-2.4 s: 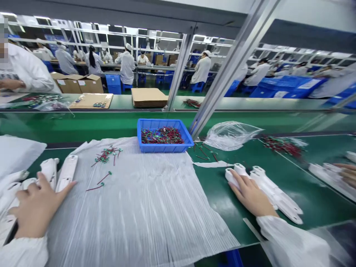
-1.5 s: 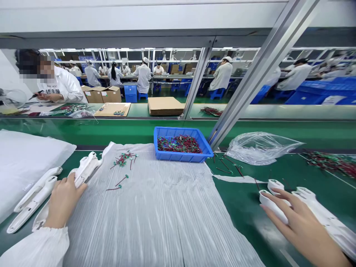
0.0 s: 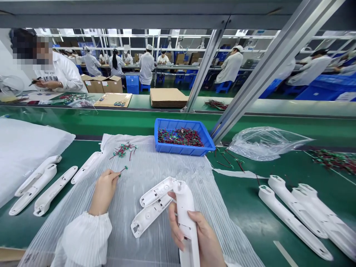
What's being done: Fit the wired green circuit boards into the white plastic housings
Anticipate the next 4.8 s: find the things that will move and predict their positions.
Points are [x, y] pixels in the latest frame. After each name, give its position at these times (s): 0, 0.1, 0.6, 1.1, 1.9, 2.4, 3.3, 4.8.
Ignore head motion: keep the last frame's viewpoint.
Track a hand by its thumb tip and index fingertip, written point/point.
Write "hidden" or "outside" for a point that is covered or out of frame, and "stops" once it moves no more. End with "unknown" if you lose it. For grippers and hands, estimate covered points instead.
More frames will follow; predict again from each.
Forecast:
white plastic housing: [187, 222] [184, 223] [179, 235] [176, 235] [174, 241] [173, 245] [179, 250] [188, 253]
wired green circuit board: hidden hidden hidden [115, 178] [157, 199] [168, 209] [171, 221] [182, 216]
left hand: [117, 175]/[122, 174] [117, 174]/[121, 175] [115, 177]/[121, 178] [121, 173]/[121, 171] [162, 200]/[159, 194] [167, 207]/[164, 208] [160, 222]/[169, 225] [172, 212]/[180, 220]
right hand: [185, 206]/[170, 195] [181, 208]/[166, 197] [181, 223]/[158, 209] [179, 221]/[161, 210] unknown

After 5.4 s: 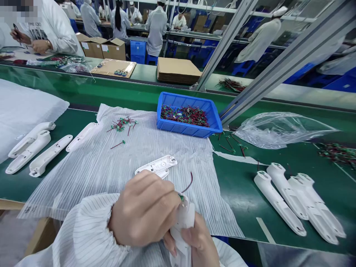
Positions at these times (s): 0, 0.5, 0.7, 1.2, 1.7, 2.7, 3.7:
white plastic housing: [182, 231] [180, 230] [180, 229] [168, 199] [176, 203] [255, 175] [269, 196]
white plastic housing: [156, 165] [156, 165] [156, 165] [156, 165] [156, 165] [156, 165] [174, 158]
wired green circuit board: [183, 196] [172, 197] [176, 200] [164, 179] [173, 180] hidden hidden
left hand: [171, 197]/[178, 204] [175, 197]/[171, 174] [180, 199]/[166, 160] [164, 174]/[164, 176] [167, 195]/[179, 188] [121, 141]/[124, 143] [119, 140]/[121, 139]
right hand: [177, 227]/[169, 233] [173, 228]/[167, 236] [174, 228]/[167, 241] [167, 204]/[160, 182] [168, 206]/[165, 179] [242, 168]/[245, 156] [181, 152]/[190, 138]

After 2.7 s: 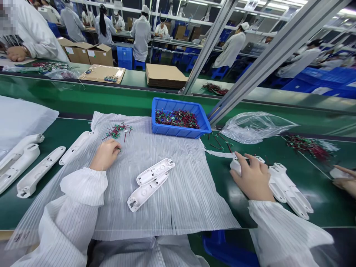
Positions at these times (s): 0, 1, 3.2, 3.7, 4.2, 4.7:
white plastic housing: [242, 169] [251, 184] stops
white plastic housing: [156, 171] [175, 163] [184, 240] [188, 239] [176, 230] [182, 217]
wired green circuit board: [118, 150] [126, 151] [178, 215] [178, 216] [162, 190] [166, 191]
left hand: [118, 149]/[121, 150] [121, 150]/[123, 149] [165, 215]/[176, 226] [175, 212]/[177, 198] [160, 183]/[160, 172] [157, 182]/[165, 185]
right hand: [231, 164]/[232, 152] [180, 156]/[185, 141] outside/[169, 259] outside/[179, 252] [163, 227]/[170, 183] [171, 221]/[163, 186]

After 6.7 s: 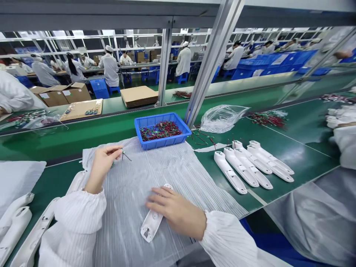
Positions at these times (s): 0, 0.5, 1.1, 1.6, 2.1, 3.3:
white plastic housing: [156, 214] [173, 176] [177, 181] [161, 200] [155, 204] [173, 205]
wired green circuit board: [123, 154] [147, 163] [156, 169] [154, 176] [154, 179] [158, 176]
left hand: [122, 150]/[122, 147] [145, 162]/[147, 156] [156, 172]/[157, 166] [156, 177]/[156, 178] [154, 181]/[153, 184] [164, 180]/[161, 170]
right hand: [164, 212]/[145, 206] [175, 183]/[171, 170] [181, 190]/[175, 173] [175, 217]/[157, 216] [176, 213]/[158, 228] [178, 198]/[163, 207]

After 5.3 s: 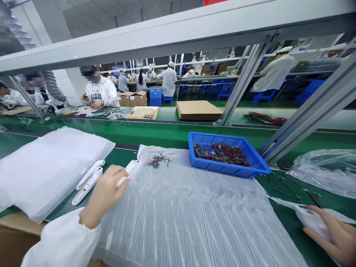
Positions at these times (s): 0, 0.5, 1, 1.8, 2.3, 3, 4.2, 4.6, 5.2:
white plastic housing: hidden [315, 212] [332, 228] outside stops
white plastic housing: [130, 169] [130, 169] [130, 169] [120, 176] [172, 205] [215, 214] [219, 216] [225, 215] [233, 214]
white plastic housing: [118, 182] [106, 195] [101, 181] [100, 173] [102, 168] [100, 181] [133, 182] [200, 203] [194, 207]
white plastic housing: [87, 187] [93, 178] [98, 172] [94, 170] [95, 168] [91, 178] [133, 191] [216, 239] [199, 229]
white plastic housing: [90, 174] [90, 174] [93, 164] [89, 166] [92, 165] hidden [135, 196] [224, 246] [199, 229]

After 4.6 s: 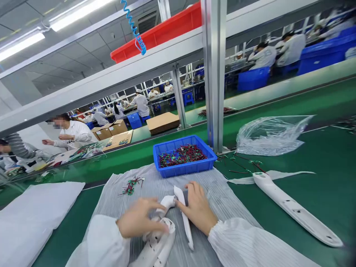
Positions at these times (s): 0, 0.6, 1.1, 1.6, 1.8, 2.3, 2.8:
white plastic housing: [184, 215] [193, 212] [177, 189] [174, 191] [167, 194] [172, 199] [172, 203]
white plastic housing: [160, 214] [151, 221] stops
white plastic housing: [162, 246] [145, 243] stops
white plastic housing: [149, 249] [131, 242] stops
wired green circuit board: hidden [141, 181] [148, 177] [151, 185] [148, 187] [154, 188] [149, 185]
left hand: [162, 220]/[165, 204] [142, 181]/[145, 180] [147, 175]/[149, 174] [149, 183]/[150, 181] [148, 182]/[148, 181] [150, 186]/[148, 184] [147, 184]/[145, 182]
right hand: [178, 200]/[181, 194] [186, 195]/[186, 196] [169, 185]/[169, 176] [169, 197]/[165, 198] [167, 200]/[165, 203] [164, 200]/[162, 191] [162, 204]/[159, 199]

